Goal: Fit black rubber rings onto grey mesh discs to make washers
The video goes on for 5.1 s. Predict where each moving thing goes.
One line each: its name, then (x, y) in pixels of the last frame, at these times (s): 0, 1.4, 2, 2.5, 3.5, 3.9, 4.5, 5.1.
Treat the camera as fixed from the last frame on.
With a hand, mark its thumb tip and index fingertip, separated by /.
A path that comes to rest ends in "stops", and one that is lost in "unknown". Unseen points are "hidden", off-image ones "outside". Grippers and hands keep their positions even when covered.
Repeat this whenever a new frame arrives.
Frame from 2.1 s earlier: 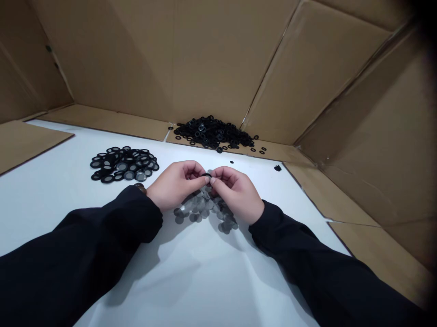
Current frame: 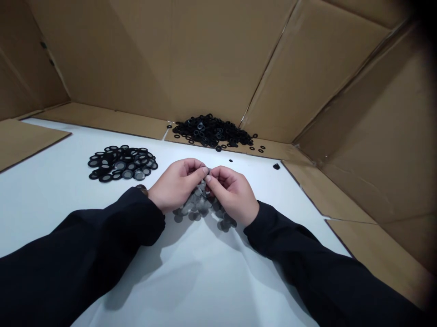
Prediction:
left hand: (215, 168)/(209, 176) (212, 178)/(208, 184) (211, 171)/(207, 176) (212, 173)/(208, 178) stops

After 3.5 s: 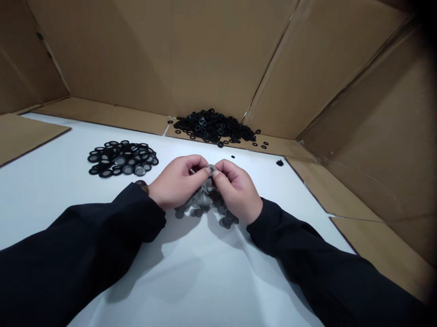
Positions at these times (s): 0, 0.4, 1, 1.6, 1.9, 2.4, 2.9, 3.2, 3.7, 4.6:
right hand: (214, 172)/(217, 180) (215, 172)/(217, 180) (213, 173)/(214, 178) (213, 172)/(213, 177) (213, 177)/(215, 182) (210, 175)/(211, 178) (211, 173)/(213, 178) (208, 184)/(213, 172) (212, 183)/(206, 170) (212, 177)/(212, 173)

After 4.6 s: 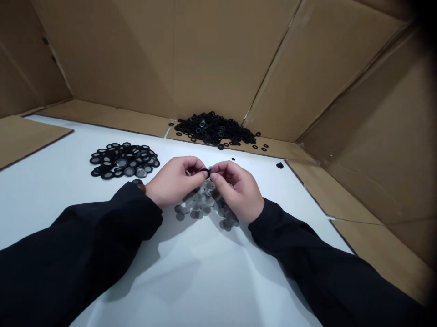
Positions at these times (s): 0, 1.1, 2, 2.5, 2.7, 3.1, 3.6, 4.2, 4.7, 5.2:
black rubber ring: hidden hidden (229, 151) (197, 175) (194, 173) (194, 171) (195, 172) (194, 175) (203, 173) (204, 171)
grey mesh disc: hidden hidden hidden hidden hidden (206, 187) (206, 181) (207, 182) (206, 174) (206, 172)
left hand: (210, 175)/(207, 179) (202, 175)/(202, 180) (151, 147)/(158, 147) (198, 180)/(199, 175) (196, 177)/(199, 173) (194, 172)/(201, 169) (198, 171)/(202, 172) (197, 175)/(201, 175) (208, 176)/(206, 177) (208, 174)/(208, 177)
right hand: (212, 178)/(212, 174) (210, 181)/(197, 165) (219, 148)/(217, 149) (207, 176)/(206, 174) (209, 184)/(206, 180) (208, 188)/(209, 190) (207, 181)/(207, 184) (208, 184)/(207, 185) (205, 177)/(209, 176) (206, 176)/(210, 176)

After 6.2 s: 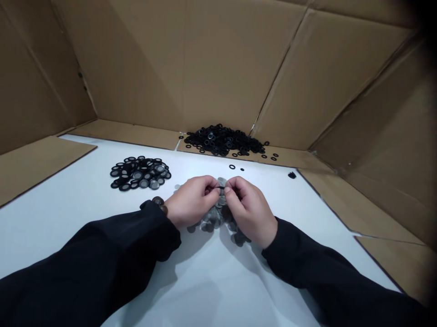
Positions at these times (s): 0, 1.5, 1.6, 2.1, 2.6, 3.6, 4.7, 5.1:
left hand: (221, 191)/(220, 198) (227, 193)/(224, 199) (227, 194)/(225, 199) (226, 195)/(224, 200) (223, 200)/(223, 204) (224, 194)/(222, 198) (226, 195)/(225, 201) (224, 191)/(223, 198)

